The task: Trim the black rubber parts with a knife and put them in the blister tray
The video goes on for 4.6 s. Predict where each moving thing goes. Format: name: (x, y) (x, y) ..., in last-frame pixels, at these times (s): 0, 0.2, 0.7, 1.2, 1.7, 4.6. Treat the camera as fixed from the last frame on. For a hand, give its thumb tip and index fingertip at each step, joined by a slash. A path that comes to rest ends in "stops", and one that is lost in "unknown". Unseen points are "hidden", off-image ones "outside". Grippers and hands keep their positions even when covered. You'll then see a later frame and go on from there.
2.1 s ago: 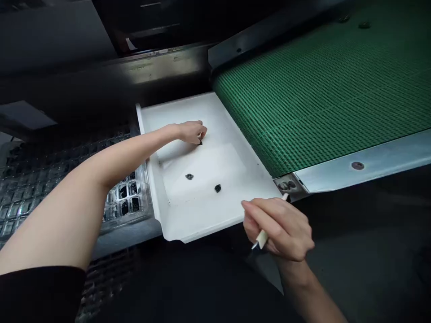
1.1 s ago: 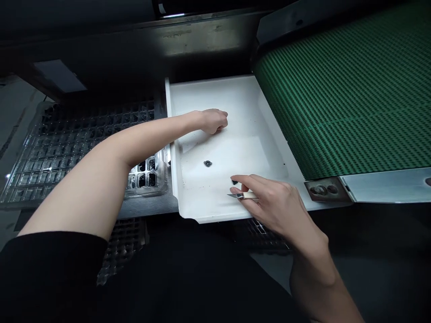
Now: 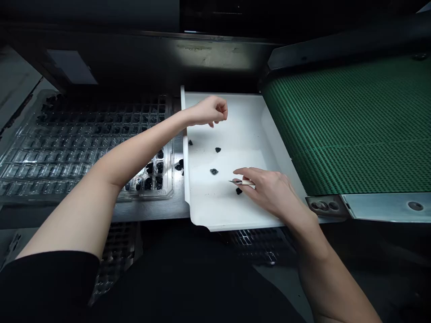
black rubber part: (191, 142) (191, 142) (200, 144) hidden hidden hidden
left hand: (220, 122)/(223, 120) (204, 140)/(209, 133) (200, 142)/(208, 144) (215, 154)/(221, 152) (215, 155)/(219, 155) unknown
right hand: (243, 181)/(236, 174) (249, 182)/(239, 174) (244, 185)/(234, 178) (243, 189)/(233, 181) (240, 189)/(233, 181) unknown

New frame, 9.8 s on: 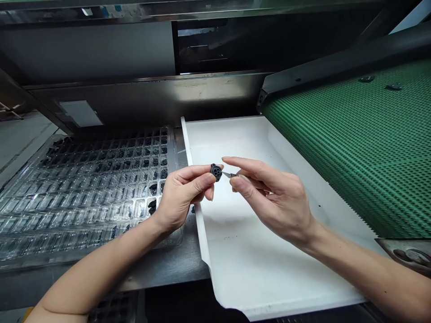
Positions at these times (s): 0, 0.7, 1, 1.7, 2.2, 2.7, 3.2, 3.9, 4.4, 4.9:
craft knife with white handle: (246, 179) (242, 202) (237, 203) (274, 205) (267, 213) (257, 185) (256, 187) (256, 189) (252, 187) (248, 184)
black rubber part: (216, 171) (210, 169) (220, 176) (202, 180) hidden hidden hidden hidden hidden hidden
black rubber part: hidden (205, 192) (213, 199) (235, 187) (231, 185) (228, 181) (231, 182) (226, 183) (223, 181) (220, 179)
left hand: (220, 173)/(221, 171) (206, 160)/(211, 170) (214, 170)/(219, 180) (202, 168)/(210, 170) (235, 182)/(239, 193) (229, 178)/(222, 190) (234, 182)/(234, 188) (229, 173)/(222, 190) unknown
right hand: (232, 179)/(224, 162) (221, 202)/(218, 189) (216, 202)/(215, 192) (234, 189)/(234, 191) (240, 191)/(232, 190) (228, 187)/(221, 169) (221, 194)/(234, 179) (232, 188)/(229, 181) unknown

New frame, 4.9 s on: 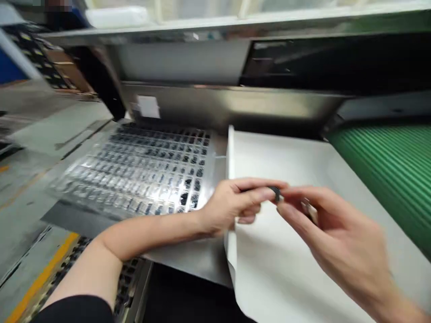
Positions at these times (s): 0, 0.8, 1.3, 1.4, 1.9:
left hand: (288, 194)/(292, 189) (279, 185)/(272, 189) stops
right hand: (280, 201)/(281, 200) (282, 202)/(281, 185) stops

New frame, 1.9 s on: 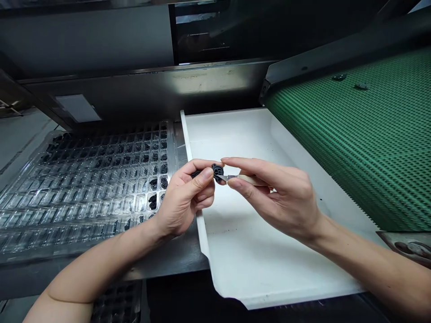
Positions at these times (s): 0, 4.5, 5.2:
left hand: (218, 165)/(218, 168) (100, 168)/(106, 163) (103, 168)/(104, 163)

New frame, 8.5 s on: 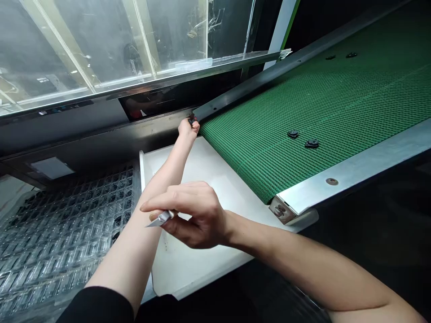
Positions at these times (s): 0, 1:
craft knife with white handle: (164, 217) (171, 226)
right hand: (155, 217)/(145, 215) (165, 221)/(149, 207)

